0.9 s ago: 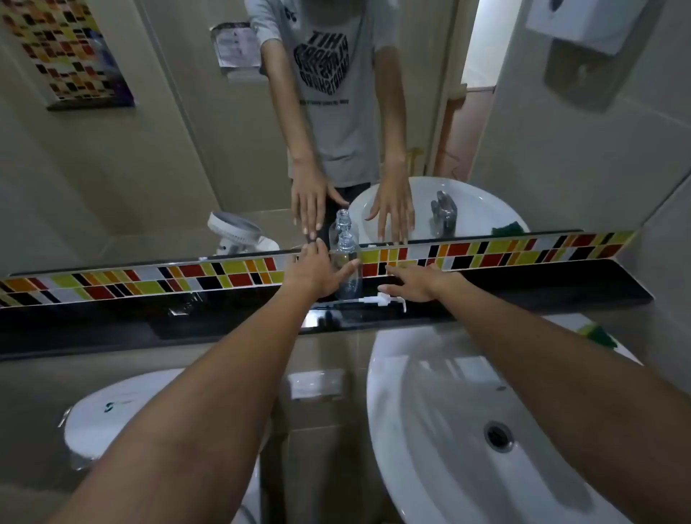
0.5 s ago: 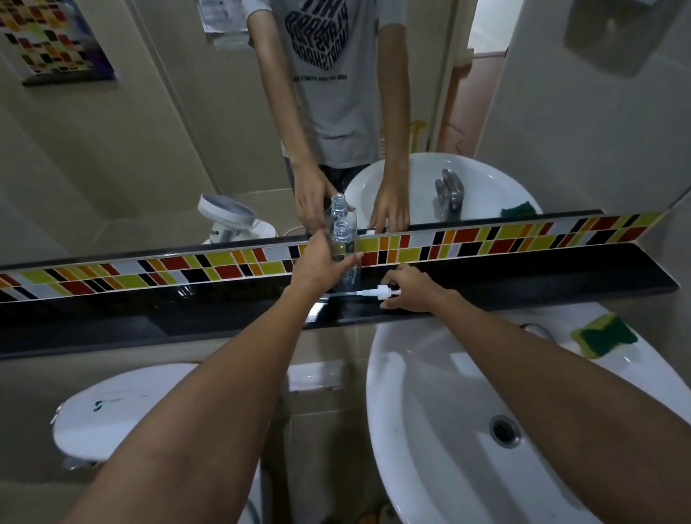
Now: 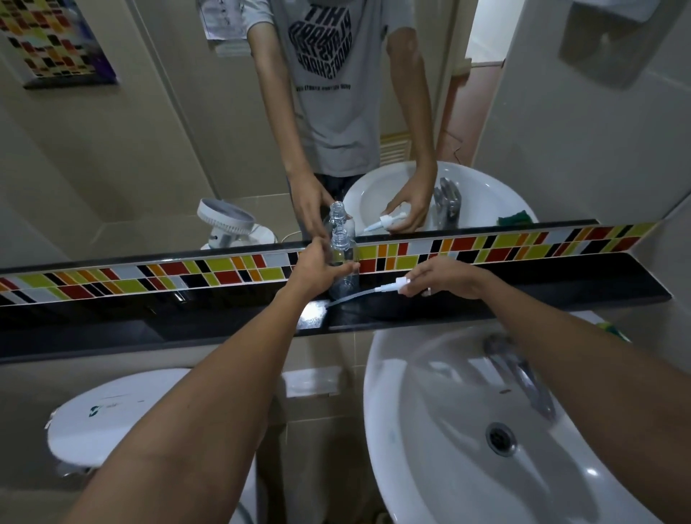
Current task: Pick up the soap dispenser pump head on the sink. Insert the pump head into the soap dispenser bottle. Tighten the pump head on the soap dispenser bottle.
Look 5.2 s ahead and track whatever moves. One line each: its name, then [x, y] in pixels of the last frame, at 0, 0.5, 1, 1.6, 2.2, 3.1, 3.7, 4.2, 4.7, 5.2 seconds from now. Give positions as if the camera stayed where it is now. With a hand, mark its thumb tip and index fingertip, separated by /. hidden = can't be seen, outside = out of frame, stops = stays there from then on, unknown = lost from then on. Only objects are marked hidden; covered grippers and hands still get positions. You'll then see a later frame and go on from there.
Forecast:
white soap pump head with tube: [401, 285] [408, 216] [380, 125] [338, 155] [338, 227] [338, 236] stops
left hand: [358, 265]/[333, 250] [354, 272]/[336, 253] [355, 274]/[336, 252] stops
right hand: [404, 291]/[403, 289] [410, 225]/[406, 220] [380, 141]/[379, 129] [343, 172]/[337, 150] [341, 238]/[342, 231] [331, 249]/[350, 243] [348, 255]/[350, 236] [346, 258]/[350, 239] stops

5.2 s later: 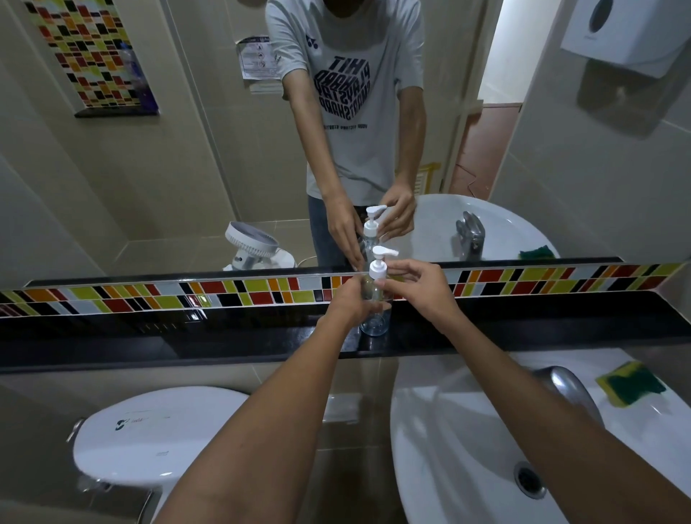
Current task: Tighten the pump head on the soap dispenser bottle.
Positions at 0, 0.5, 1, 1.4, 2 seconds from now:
right hand: [379, 286]/[385, 267] [372, 286]/[378, 262] [374, 281]/[375, 261] [375, 281]/[381, 261] [380, 247]/[377, 246]

